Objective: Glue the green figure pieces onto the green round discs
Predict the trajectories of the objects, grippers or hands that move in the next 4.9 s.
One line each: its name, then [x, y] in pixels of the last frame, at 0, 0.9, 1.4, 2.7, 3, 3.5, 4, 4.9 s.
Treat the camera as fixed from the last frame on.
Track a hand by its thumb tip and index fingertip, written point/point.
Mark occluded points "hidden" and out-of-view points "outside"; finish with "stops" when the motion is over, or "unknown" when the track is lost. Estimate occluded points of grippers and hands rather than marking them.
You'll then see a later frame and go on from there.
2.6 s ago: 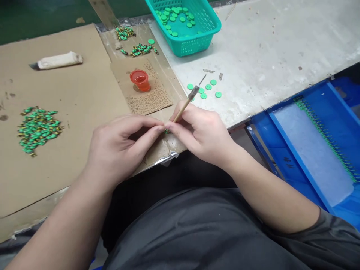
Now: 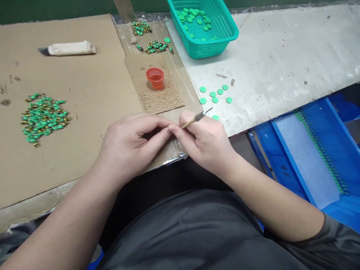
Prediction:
wooden glue applicator stick with needle tip: [191, 121] [196, 92] [188, 95] [199, 93] [192, 95] [230, 107] [216, 125] [263, 120]
green round disc: hidden [179, 129] hidden hidden hidden [173, 131] [169, 155] [200, 123]
green and gold figure piece: hidden hidden hidden hidden hidden [168, 125] [160, 141] [199, 121]
left hand: [168, 126]/[175, 130] [173, 126]/[177, 127] [173, 126]/[174, 129] [174, 125]/[174, 127] [173, 125]/[175, 126] [164, 119]/[165, 123] [159, 127]/[160, 141] [201, 118]/[195, 124]
right hand: [171, 127]/[175, 136] [173, 117]/[183, 129] [171, 117]/[181, 126] [172, 112]/[178, 126] [169, 114]/[175, 126] [193, 115]/[202, 132] [185, 132]/[193, 146] [236, 118]/[234, 129]

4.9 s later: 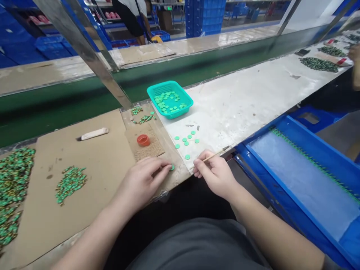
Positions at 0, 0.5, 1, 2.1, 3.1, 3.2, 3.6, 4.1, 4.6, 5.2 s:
wooden glue applicator stick with needle tip: [213, 157] [192, 157] [186, 160] [200, 149] [204, 156] [204, 157] [219, 162] [231, 163] [230, 159] [216, 164]
green round disc: [173, 167] [174, 168] hidden [174, 168] [161, 186] [160, 189] [188, 140] [206, 123] stops
green and gold figure piece: [171, 166] [172, 168] hidden [172, 167] [156, 181] [155, 182] [188, 136] [207, 120] stops
left hand: [170, 165]/[171, 168] [170, 169]/[171, 169] [170, 170]/[169, 174] [168, 170]/[171, 168] [155, 174]/[159, 183] [155, 174]/[159, 182] [188, 136]/[189, 139] [208, 119]/[205, 119] [196, 130]/[190, 132] [199, 132]/[194, 130]
right hand: [192, 160]/[196, 167] [173, 165]/[181, 171] [167, 167]/[178, 173] [179, 155]/[187, 163] [186, 160]/[191, 168] [186, 159]/[191, 168] [202, 163]/[205, 173] [218, 163]/[221, 172] [221, 158]/[222, 173] [207, 165]/[208, 178]

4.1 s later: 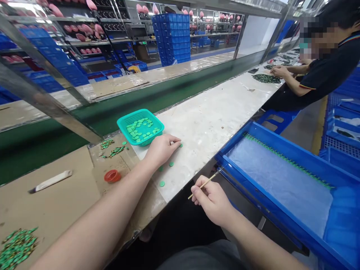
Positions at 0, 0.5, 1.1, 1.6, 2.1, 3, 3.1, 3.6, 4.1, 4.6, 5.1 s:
wooden glue applicator stick with needle tip: [204, 184] [201, 181] [189, 189] [175, 187] [135, 205] [108, 163] [106, 163] [106, 165] [100, 171] [117, 216] [115, 216]
green round disc: hidden hidden hidden [129, 215] [119, 219] stops
left hand: [180, 142]/[179, 142] [171, 155]/[166, 157] [175, 156]/[169, 155] [120, 216]/[122, 220] [110, 244]/[120, 228] unknown
right hand: [190, 188]/[195, 196] [192, 183]/[195, 198] [180, 192]/[184, 206] [171, 197]/[166, 191] [132, 202]/[111, 198] [95, 176]/[103, 182] [94, 176]/[103, 183] [94, 178]/[100, 185] [88, 186]/[97, 190] [102, 222]/[108, 230] [102, 224]/[107, 232]

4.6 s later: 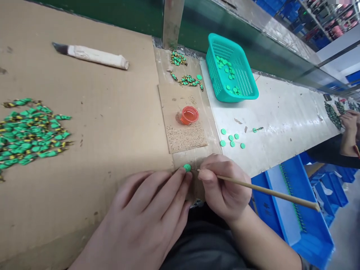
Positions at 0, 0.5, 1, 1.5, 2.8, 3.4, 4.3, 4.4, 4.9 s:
wooden glue applicator stick with needle tip: [250, 186] [246, 184] [265, 167] [227, 77] [222, 80] [259, 156] [233, 168] [238, 168] [281, 112]
left hand: [178, 208]/[188, 191] [187, 204]/[189, 186] [187, 203]/[189, 180] [188, 203]/[191, 178] [187, 202]/[190, 179] [185, 203]/[190, 179] [187, 202]/[190, 182] [187, 204]/[190, 182] [186, 202]/[191, 178]
right hand: [201, 172]/[202, 186] [195, 173]/[200, 187] [209, 160]/[209, 168] [193, 86]/[203, 111] [193, 90]/[201, 111] [212, 153]/[214, 166] [192, 170]/[199, 183] [195, 169]/[202, 182] [219, 118]/[220, 135]

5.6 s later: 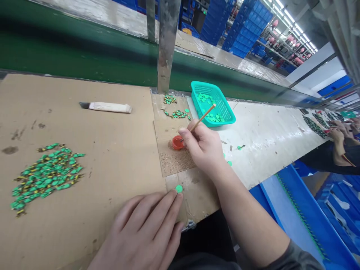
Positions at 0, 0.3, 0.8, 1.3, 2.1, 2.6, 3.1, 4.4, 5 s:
wooden glue applicator stick with needle tip: [199, 122] [199, 122] [204, 123] [217, 178] [221, 182] [216, 179] [219, 180] [243, 190] [202, 223]
left hand: [180, 224]/[184, 200] [179, 224]/[184, 200] [179, 223]/[183, 200] [176, 222]/[182, 201] [178, 223]/[182, 202] [178, 223]/[182, 202] [178, 223]/[182, 201] [181, 221]/[183, 198] outside
right hand: [179, 129]/[189, 142] [179, 129]/[189, 142] [183, 127]/[190, 141] [187, 185]/[192, 196] [188, 186]/[193, 197] [185, 184]/[191, 195] [187, 184]/[192, 196] [215, 182]/[207, 186] [182, 212]/[176, 216]

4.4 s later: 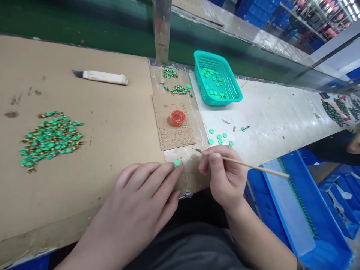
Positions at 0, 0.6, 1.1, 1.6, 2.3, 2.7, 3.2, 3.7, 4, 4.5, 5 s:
wooden glue applicator stick with needle tip: [239, 163] [196, 192] [201, 195] [211, 209] [216, 224] [222, 175] [222, 145] [225, 155] [235, 165] [239, 164] [241, 163]
green and gold figure piece: hidden hidden hidden hidden [173, 227] [177, 173] [180, 169] [183, 171] hidden hidden hidden
left hand: [176, 189]/[180, 171] [10, 255]/[15, 260] outside unknown
right hand: [211, 155]/[203, 158] [178, 182]/[171, 185] [181, 184]/[179, 185] [188, 188]/[181, 194] [175, 230]/[175, 247] [225, 166]/[208, 144] [216, 156]/[219, 143] [218, 166]/[224, 175] [219, 174]/[219, 178] [216, 171]/[224, 181] [221, 175]/[221, 180]

